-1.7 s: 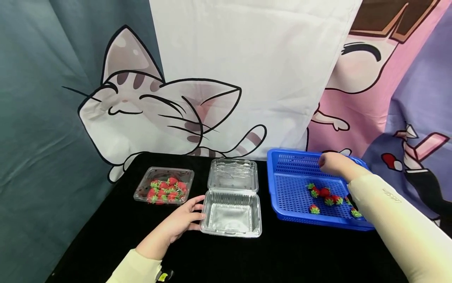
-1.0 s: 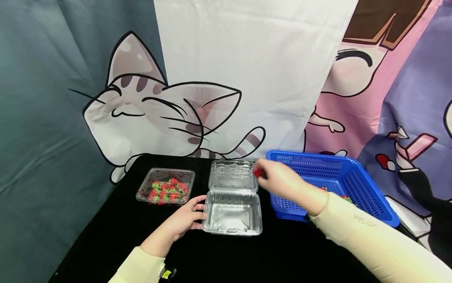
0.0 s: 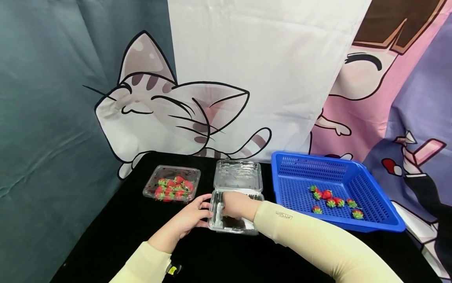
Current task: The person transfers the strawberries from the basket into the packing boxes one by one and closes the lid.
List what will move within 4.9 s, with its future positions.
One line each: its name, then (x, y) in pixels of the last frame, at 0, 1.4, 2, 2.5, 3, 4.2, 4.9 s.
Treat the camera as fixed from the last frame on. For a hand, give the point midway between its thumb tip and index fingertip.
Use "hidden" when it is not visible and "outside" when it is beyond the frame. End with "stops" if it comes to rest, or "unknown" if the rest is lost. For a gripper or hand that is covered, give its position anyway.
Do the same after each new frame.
red strawberry: (318, 194) (318, 194) (318, 194) (318, 194) (318, 194) hidden (281, 178)
right hand: (225, 214) (247, 195) (309, 190) (320, 191) (317, 195) (316, 191) (274, 183)

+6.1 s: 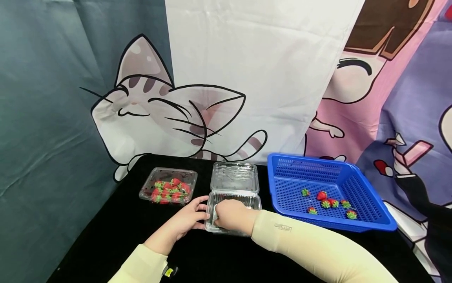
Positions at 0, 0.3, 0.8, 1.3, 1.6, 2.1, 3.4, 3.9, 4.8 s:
red strawberry: (306, 192) (306, 192) (306, 192) (306, 192) (306, 192) (306, 192) hidden hidden (288, 173)
right hand: (219, 224) (215, 221) (213, 218) (229, 195) (257, 184) (297, 179) (306, 194) (307, 192) (283, 180)

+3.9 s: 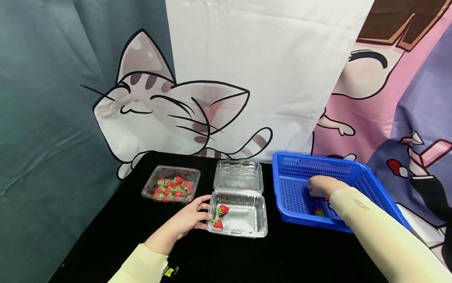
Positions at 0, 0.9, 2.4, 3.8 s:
red strawberry: hidden (294, 174) (219, 216) (217, 215)
right hand: (314, 193) (288, 181) (220, 220) (297, 168)

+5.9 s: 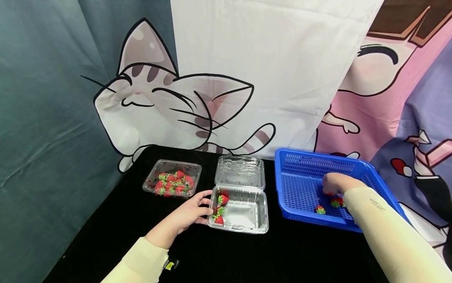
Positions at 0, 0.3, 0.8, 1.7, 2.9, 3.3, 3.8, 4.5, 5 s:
red strawberry: (329, 193) (324, 186) (307, 170) (244, 210) hidden (229, 222) stops
right hand: (326, 191) (321, 185) (305, 176) (243, 214) (228, 222) (229, 211) (249, 187) (302, 183) (327, 196)

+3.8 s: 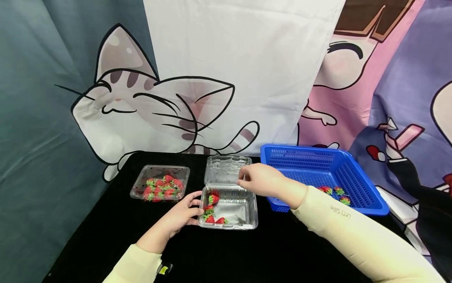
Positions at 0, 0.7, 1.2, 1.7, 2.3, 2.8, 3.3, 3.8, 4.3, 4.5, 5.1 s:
red strawberry: (322, 189) (322, 189) (322, 189) (322, 189) hidden hidden hidden (282, 168) (233, 203) (226, 206) (218, 211)
right hand: (238, 185) (288, 176) (311, 186) (320, 192) stops

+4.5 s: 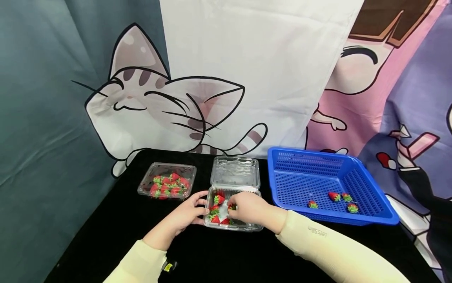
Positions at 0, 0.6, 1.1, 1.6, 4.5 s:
red strawberry: (232, 207) (224, 211) stops
right hand: (228, 211) (220, 215) (218, 205) (245, 189) (341, 200)

